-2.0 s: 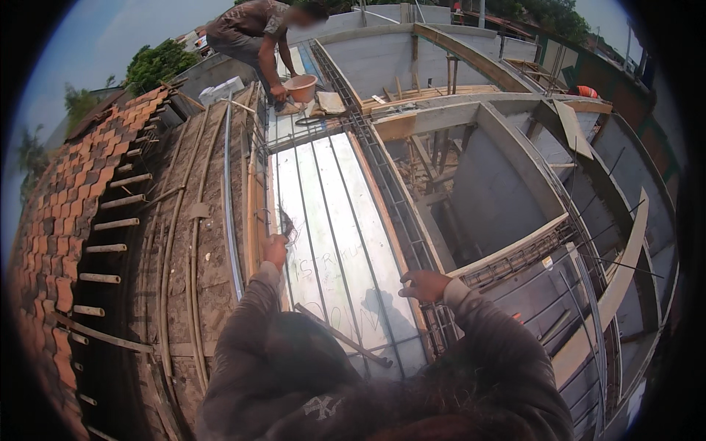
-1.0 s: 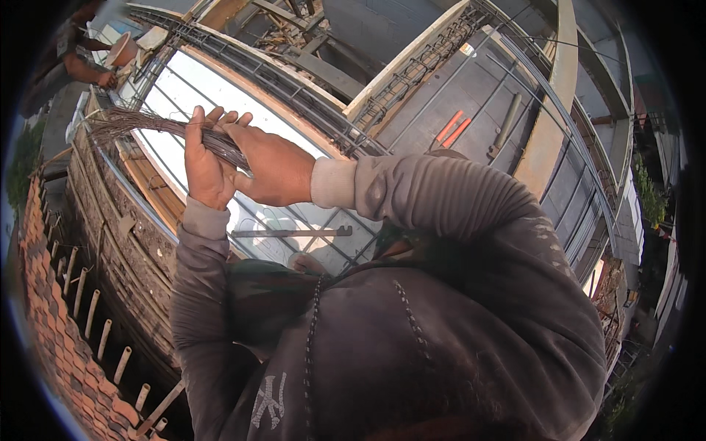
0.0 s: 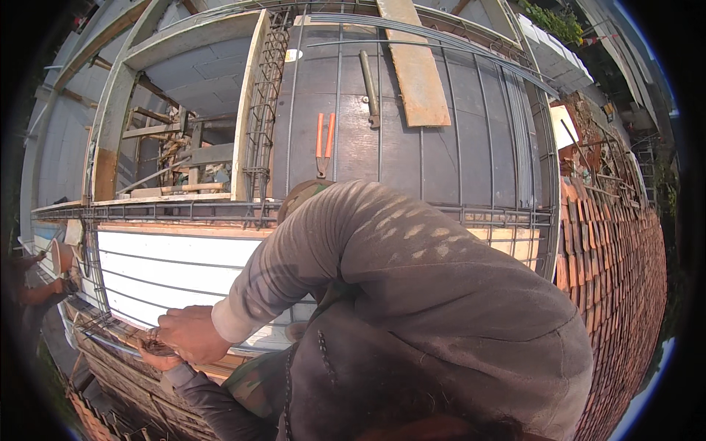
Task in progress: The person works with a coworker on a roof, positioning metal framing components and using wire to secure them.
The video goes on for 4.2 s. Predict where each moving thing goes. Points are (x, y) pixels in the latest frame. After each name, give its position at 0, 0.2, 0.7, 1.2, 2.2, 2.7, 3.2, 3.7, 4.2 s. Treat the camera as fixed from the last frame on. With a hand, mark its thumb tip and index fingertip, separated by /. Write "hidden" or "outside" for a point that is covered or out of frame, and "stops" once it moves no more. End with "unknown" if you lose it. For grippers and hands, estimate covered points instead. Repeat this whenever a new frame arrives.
bundle of tie wire: (130, 337) (116, 327) (108, 319) (153, 324) (225, 204) (225, 204) (225, 204) (225, 204) hidden
single strand of tie wire: hidden hidden hidden (230, 249) (212, 100) (133, 273) (152, 281) (131, 298) (156, 308)
left hand: (138, 342)/(147, 334) (148, 346)/(154, 343) (131, 328)/(137, 328) (136, 348)/(132, 343) (203, 137)/(181, 104) (126, 287)/(138, 268) (146, 299)/(147, 298) (126, 303)/(137, 290) (125, 355)/(125, 353)
right hand: (185, 353)/(175, 346) (184, 371)/(168, 364) (160, 339)/(153, 325) outside (232, 34)/(208, 41) (112, 261)/(112, 262) (161, 265)/(167, 254) (161, 273)/(159, 268) (188, 255)/(187, 249)

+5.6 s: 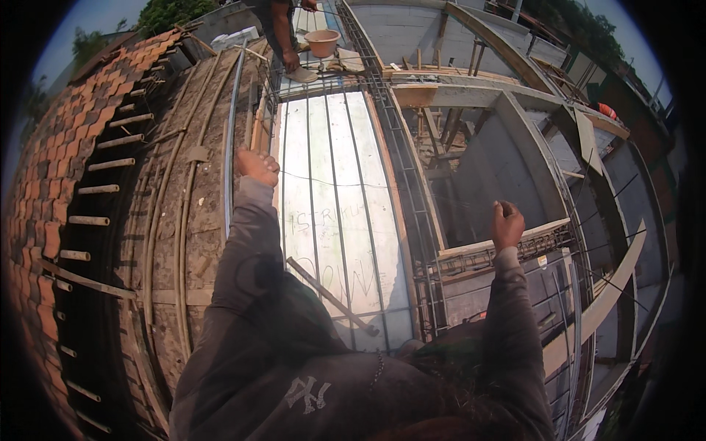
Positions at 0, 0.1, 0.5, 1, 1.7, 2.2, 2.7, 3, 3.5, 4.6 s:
single strand of tie wire: (370, 185) (371, 195) (409, 181) (412, 179) (427, 193) (436, 207) (439, 209) (437, 207) (398, 191) (343, 190)
left hand: (249, 144)/(257, 150) (257, 139)/(264, 146) (339, 132)/(346, 129) (392, 160)/(401, 152) (419, 182)/(425, 185) (431, 210)/(431, 210) (436, 216)/(435, 217) (436, 215)/(435, 219) (381, 146)/(390, 153) (250, 112)/(260, 115)
right hand: (498, 202)/(499, 203) (504, 201)/(507, 196) (491, 192)/(492, 177) (432, 204)/(424, 192) (433, 207)/(425, 202) (444, 206)/(447, 193) (448, 204)/(449, 195) (446, 201)/(445, 196) (417, 237)/(416, 227) (418, 243)/(414, 252)

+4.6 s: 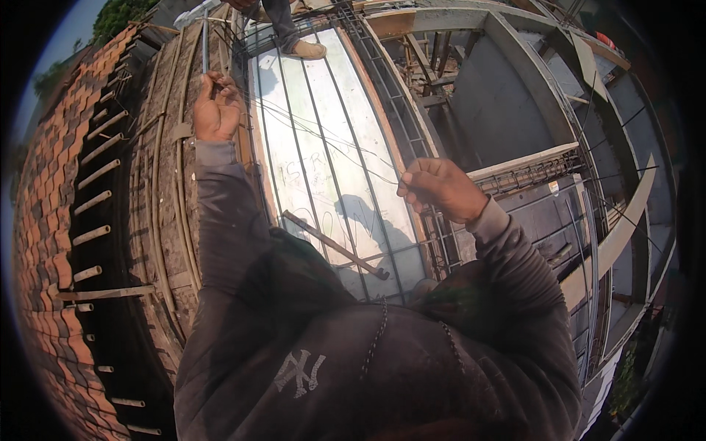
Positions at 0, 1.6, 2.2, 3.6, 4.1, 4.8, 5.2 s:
single strand of tie wire: (314, 130) (303, 169) (342, 81) (259, 189) (223, 171) (197, 157) (254, 152)
short metal pipe tool (rebar bender): (562, 261) (562, 261) (562, 261) (562, 261) (562, 261) (559, 273) (581, 234)
left hand: (202, 76)/(214, 75) (161, 75)/(180, 62) (210, 65)/(230, 58) (112, 102)/(122, 101) (118, 120)/(120, 128) (143, 121)/(151, 126) (160, 112)/(182, 112)
right hand: (410, 177)/(408, 187) (404, 230)/(387, 244) (475, 132)/(455, 145) (358, 265)/(359, 273) (537, 274)/(537, 285) (538, 284)/(533, 287) (547, 254)/(544, 264)

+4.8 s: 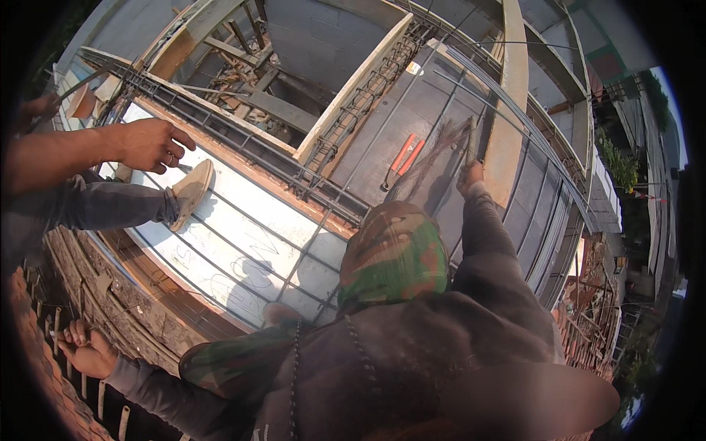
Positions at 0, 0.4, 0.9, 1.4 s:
single strand of tie wire: (105, 325) (110, 311) (111, 312) (177, 245)
short metal pipe tool (rebar bender): (471, 149) (430, 122) (215, 186) hidden
left hand: (58, 337)/(65, 336) (51, 344)/(57, 334) (66, 324)/(73, 303) (119, 239)/(137, 233)
right hand: (466, 163)/(463, 168) (442, 141)/(447, 153) (274, 127)/(290, 137) (228, 263)/(226, 253)

